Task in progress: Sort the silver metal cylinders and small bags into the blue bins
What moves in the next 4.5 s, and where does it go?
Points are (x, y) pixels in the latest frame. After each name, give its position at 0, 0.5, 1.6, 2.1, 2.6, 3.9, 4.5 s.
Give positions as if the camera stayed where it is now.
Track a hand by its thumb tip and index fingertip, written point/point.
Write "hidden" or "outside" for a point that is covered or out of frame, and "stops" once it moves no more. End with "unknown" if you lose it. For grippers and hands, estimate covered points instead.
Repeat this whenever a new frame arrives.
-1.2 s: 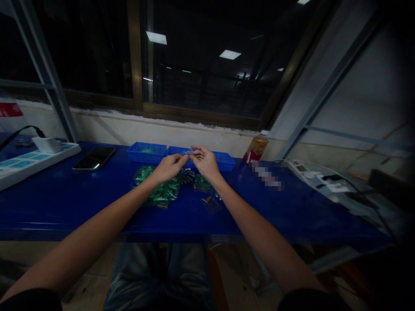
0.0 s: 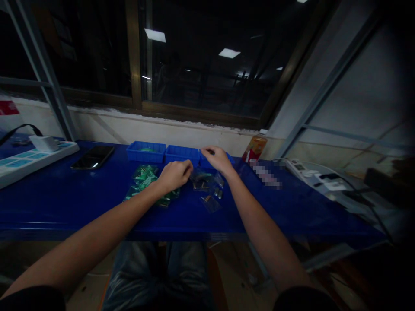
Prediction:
small clear bag of brown parts: hidden (188, 157) (208, 157) hidden hidden hidden hidden
left hand: (190, 169)/(191, 171) (183, 153)/(182, 162) (192, 188)/(194, 184) (182, 158)/(184, 160) (187, 161)/(189, 160) (189, 172)/(190, 170) (193, 172)/(193, 174)
right hand: (202, 150)/(201, 153) (192, 156)/(194, 155) (211, 152)/(212, 150) (199, 153)/(196, 153) (192, 155)/(195, 148) (218, 166)/(219, 164) (216, 155)/(218, 155)

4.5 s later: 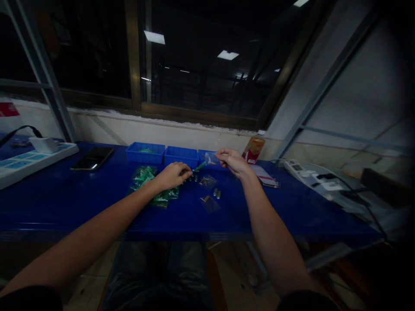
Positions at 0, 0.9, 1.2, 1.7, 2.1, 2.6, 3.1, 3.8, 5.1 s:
small clear bag of brown parts: (210, 159) (187, 155) (185, 164) (213, 143) (207, 156) hidden hidden hidden hidden
small clear bag of brown parts: hidden hidden hidden hidden hidden (204, 174) (200, 173) (188, 169) hidden
small clear bag of brown parts: (209, 204) (209, 204) (209, 204) (209, 204) (209, 204) (209, 204) (209, 204) (209, 204) (200, 186)
left hand: (192, 172)/(192, 174) (181, 158)/(183, 153) (182, 153)/(182, 154) (193, 172)/(195, 162) (199, 191)/(205, 181) (189, 180)/(190, 181) (192, 173)/(191, 163) (187, 165)/(186, 163) (191, 186)/(196, 181)
right hand: (214, 156)/(217, 156) (190, 157)/(190, 158) (193, 162)/(188, 163) (213, 147)/(211, 141) (213, 154)/(213, 156) (205, 181)/(203, 171) (202, 166)/(201, 163) (194, 160)/(192, 162) (207, 182)/(206, 174)

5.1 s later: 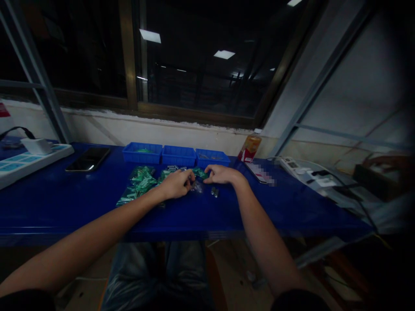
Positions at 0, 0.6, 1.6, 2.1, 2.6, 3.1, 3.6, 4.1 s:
small clear bag of brown parts: (197, 185) (183, 175) (201, 156) (205, 158) hidden hidden hidden hidden
small clear bag of brown parts: hidden hidden (186, 179) (184, 177) (187, 163) (206, 155) hidden hidden
small clear bag of brown parts: hidden hidden hidden hidden hidden hidden (182, 163) (190, 161)
left hand: (189, 185)/(194, 180) (178, 168)/(177, 158) (183, 169)/(186, 164) (179, 171)/(177, 169) (181, 170)/(183, 166) (186, 182)/(183, 174) (178, 166)/(181, 157) (180, 170)/(182, 168)
right hand: (204, 181)/(204, 173) (201, 172)/(196, 163) (204, 151)/(203, 145) (203, 155)/(203, 154) (190, 162)/(190, 160) (209, 152)/(205, 150) (187, 157)/(186, 168) (195, 157)/(193, 149)

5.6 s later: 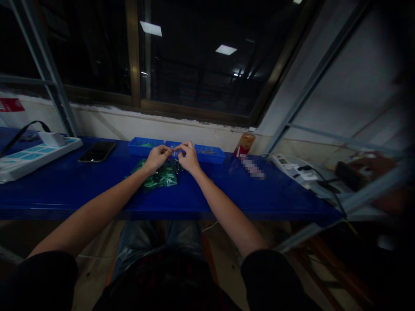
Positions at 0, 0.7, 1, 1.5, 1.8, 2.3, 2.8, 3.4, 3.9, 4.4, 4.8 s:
small clear bag of brown parts: (172, 151) (211, 143) hidden hidden hidden hidden hidden hidden hidden hidden hidden
small bag of green parts: hidden hidden hidden (176, 156) (172, 152) (148, 137) hidden hidden hidden hidden hidden
left hand: (173, 149)/(172, 152) (169, 164)/(165, 162) (167, 157)/(163, 155) (175, 161)/(174, 159) (168, 143)/(170, 156) (148, 142)/(147, 132) unknown
right hand: (181, 153)/(175, 151) (211, 144)/(211, 141) (194, 147)/(195, 149) (180, 154)/(179, 157) (181, 150)/(178, 151) (179, 152)/(176, 152) (172, 162)/(170, 163) (170, 157)/(170, 160) (185, 148)/(183, 153) (181, 145)/(174, 160) (182, 148)/(182, 149)

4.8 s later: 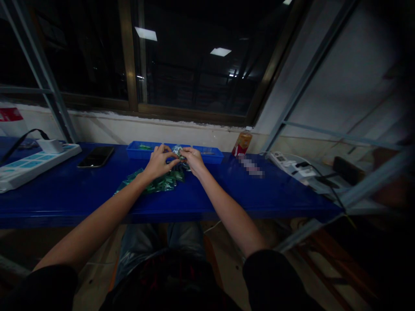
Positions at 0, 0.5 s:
small bag of green parts: (178, 153) (167, 158)
left hand: (178, 159)/(177, 158) (169, 150)/(168, 159)
right hand: (180, 150)/(180, 151) (173, 158)/(171, 157)

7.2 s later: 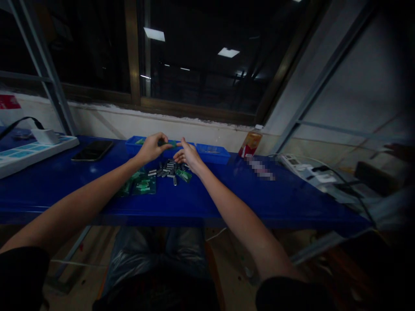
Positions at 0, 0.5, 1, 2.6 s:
small bag of green parts: (171, 143) (174, 146) (191, 154) (179, 145)
left hand: (170, 146)/(167, 143) (170, 149)/(168, 147) (167, 150)/(171, 149) (173, 151)/(178, 144)
right hand: (180, 136)/(174, 145) (178, 145)/(179, 144) (191, 147)/(192, 151) (183, 139)/(178, 150)

